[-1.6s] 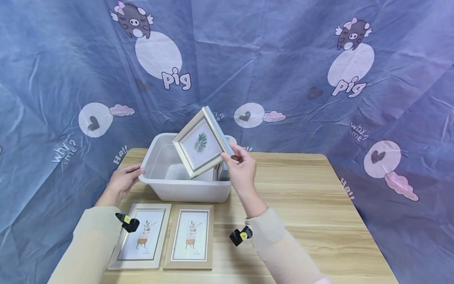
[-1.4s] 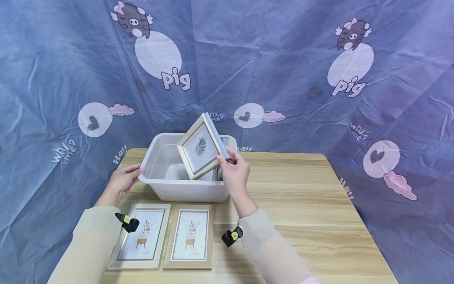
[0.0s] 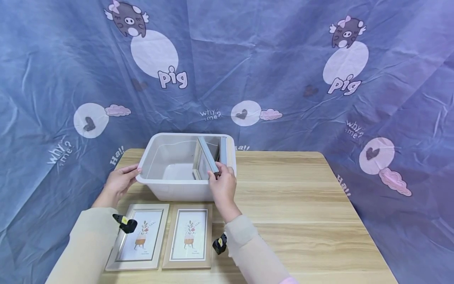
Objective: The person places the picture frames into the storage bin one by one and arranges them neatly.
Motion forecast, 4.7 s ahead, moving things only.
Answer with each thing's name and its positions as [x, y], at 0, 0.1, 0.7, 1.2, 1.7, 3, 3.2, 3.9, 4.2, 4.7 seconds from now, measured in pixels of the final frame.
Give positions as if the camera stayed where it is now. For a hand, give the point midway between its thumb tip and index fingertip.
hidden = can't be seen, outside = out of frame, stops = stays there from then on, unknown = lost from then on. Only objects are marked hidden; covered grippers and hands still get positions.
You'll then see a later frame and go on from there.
blue-edged picture frame with leaf print: [205, 159] [206, 159] [208, 157] [214, 157] stops
right hand: [216, 168] [215, 168] [212, 170] [216, 169] [217, 168] [224, 166] [231, 163] [242, 166] [239, 168] [238, 169]

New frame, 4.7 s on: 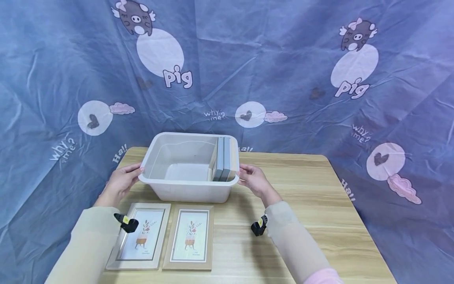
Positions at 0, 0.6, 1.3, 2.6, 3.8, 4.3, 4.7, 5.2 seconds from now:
cream picture frame with flower print: [141, 235] [141, 235] [141, 235] [141, 235] [142, 235] [133, 229] [125, 223] [120, 216]
left hand: [144, 166] [143, 165] [120, 180] [159, 210] [160, 212] [151, 205] [141, 201] [134, 197]

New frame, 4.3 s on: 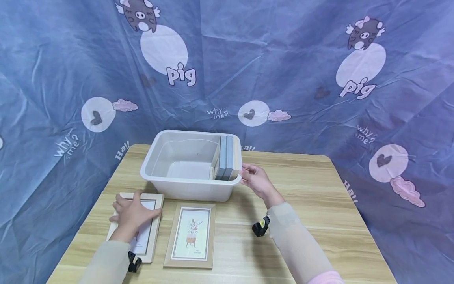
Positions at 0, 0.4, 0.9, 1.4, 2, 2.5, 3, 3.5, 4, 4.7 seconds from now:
cream picture frame with flower print: [135, 226] [128, 220] [122, 213] [110, 202] [91, 163] [97, 135] [134, 128] [167, 136] [184, 146] [197, 149]
left hand: [153, 203] [143, 198] [137, 195] [122, 190] [102, 160] [110, 136] [144, 131] [175, 139] [191, 151] [204, 157]

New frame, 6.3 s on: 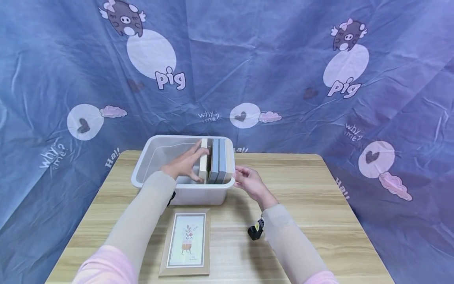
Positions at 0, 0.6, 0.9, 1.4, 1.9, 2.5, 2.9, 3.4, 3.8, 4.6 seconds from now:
left hand: [210, 169] [210, 169] [211, 169] [211, 165] [202, 157] [182, 177] [183, 199] [194, 213] [200, 218] [201, 217]

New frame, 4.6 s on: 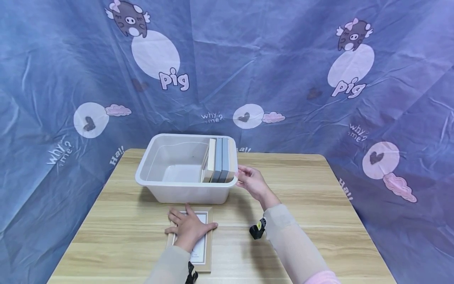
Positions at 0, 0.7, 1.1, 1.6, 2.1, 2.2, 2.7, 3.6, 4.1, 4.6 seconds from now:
light brown wooden picture frame with flower print: [189, 238] [188, 239] [186, 237] [180, 232] [173, 225] [172, 224] [165, 215] [152, 166] [160, 150] [170, 143]
left hand: [203, 216] [204, 216] [204, 211] [199, 212] [186, 210] [184, 210] [174, 205] [169, 162] [174, 148] [179, 148]

